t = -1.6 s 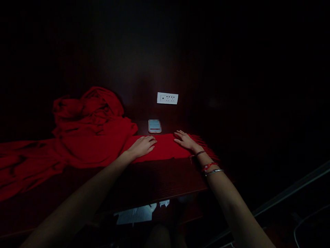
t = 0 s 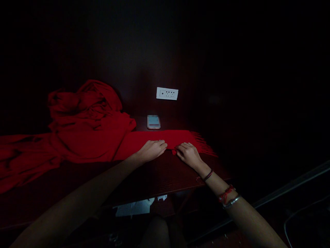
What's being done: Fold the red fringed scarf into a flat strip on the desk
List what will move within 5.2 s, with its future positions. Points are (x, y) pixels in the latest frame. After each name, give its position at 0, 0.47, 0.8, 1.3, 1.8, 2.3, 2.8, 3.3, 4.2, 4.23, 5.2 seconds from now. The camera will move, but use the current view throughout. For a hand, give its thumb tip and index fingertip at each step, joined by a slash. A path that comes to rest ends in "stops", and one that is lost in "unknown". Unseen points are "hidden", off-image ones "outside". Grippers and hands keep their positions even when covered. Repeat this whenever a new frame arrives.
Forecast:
right hand: (177, 151)/(176, 150) (178, 150)/(179, 152) (176, 152)/(175, 150) (175, 151)/(175, 152) (173, 152)/(173, 152) (182, 151)/(181, 151) (188, 150)/(186, 150) (195, 149)/(191, 149) (203, 149)/(199, 149) (203, 149)/(200, 149) (199, 152)/(195, 150)

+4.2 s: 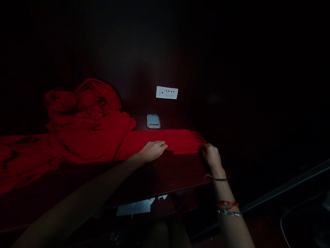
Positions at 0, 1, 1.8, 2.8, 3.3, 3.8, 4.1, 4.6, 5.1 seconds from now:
left hand: (164, 150)/(165, 149) (166, 152)/(165, 151) (169, 162)/(176, 154) (170, 162)/(177, 154) unknown
right hand: (204, 149)/(200, 148) (200, 152)/(195, 150) (186, 159)/(181, 151) (189, 154)/(187, 145) (190, 152)/(190, 144) (189, 150)/(190, 142) (167, 135)/(167, 129) (185, 132)/(187, 129) (175, 141)/(175, 135)

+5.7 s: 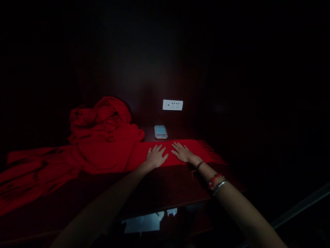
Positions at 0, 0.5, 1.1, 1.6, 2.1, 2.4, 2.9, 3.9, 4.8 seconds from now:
left hand: (169, 155)/(165, 148) (157, 154)/(154, 147) (150, 159)/(150, 151) (152, 161)/(153, 152) (153, 162)/(153, 153) (152, 162)/(153, 153) (152, 162)/(152, 151) (151, 161)/(150, 150) (146, 160)/(146, 152)
right hand: (171, 150)/(171, 144) (173, 145)/(174, 139) (167, 157)/(167, 149) unknown

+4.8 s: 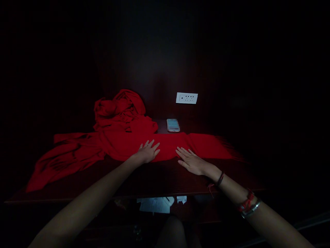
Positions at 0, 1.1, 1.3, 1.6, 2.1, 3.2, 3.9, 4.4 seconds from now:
left hand: (159, 151)/(159, 143) (154, 156)/(157, 148) (151, 154)/(153, 147) (138, 160)/(148, 153) (139, 148)/(145, 143) (144, 150)/(148, 146) (144, 147)/(143, 148) (149, 150)/(149, 150)

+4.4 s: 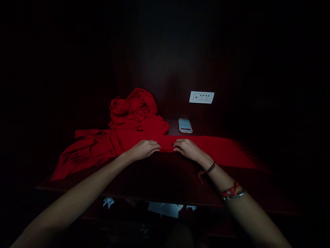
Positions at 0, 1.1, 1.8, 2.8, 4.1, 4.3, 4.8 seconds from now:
left hand: (159, 150)/(159, 151) (160, 152)/(159, 152) (182, 158)/(181, 156) (181, 155)/(179, 155) (188, 157)/(194, 152) (177, 146)/(184, 141) (178, 145)/(185, 140)
right hand: (174, 149)/(173, 149) (188, 156)/(185, 155) (190, 156)/(189, 157) (197, 159)/(197, 160) (195, 165)/(192, 164) stops

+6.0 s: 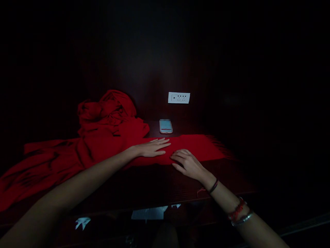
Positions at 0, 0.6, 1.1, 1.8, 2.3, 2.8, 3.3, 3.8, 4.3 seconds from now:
left hand: (163, 153)/(169, 144) (161, 163)/(167, 152) (165, 161)/(169, 151) (147, 158)/(154, 149) (158, 161)/(167, 154) (157, 155)/(162, 145) (135, 147)/(138, 140) (140, 150)/(144, 143) (161, 154)/(162, 145)

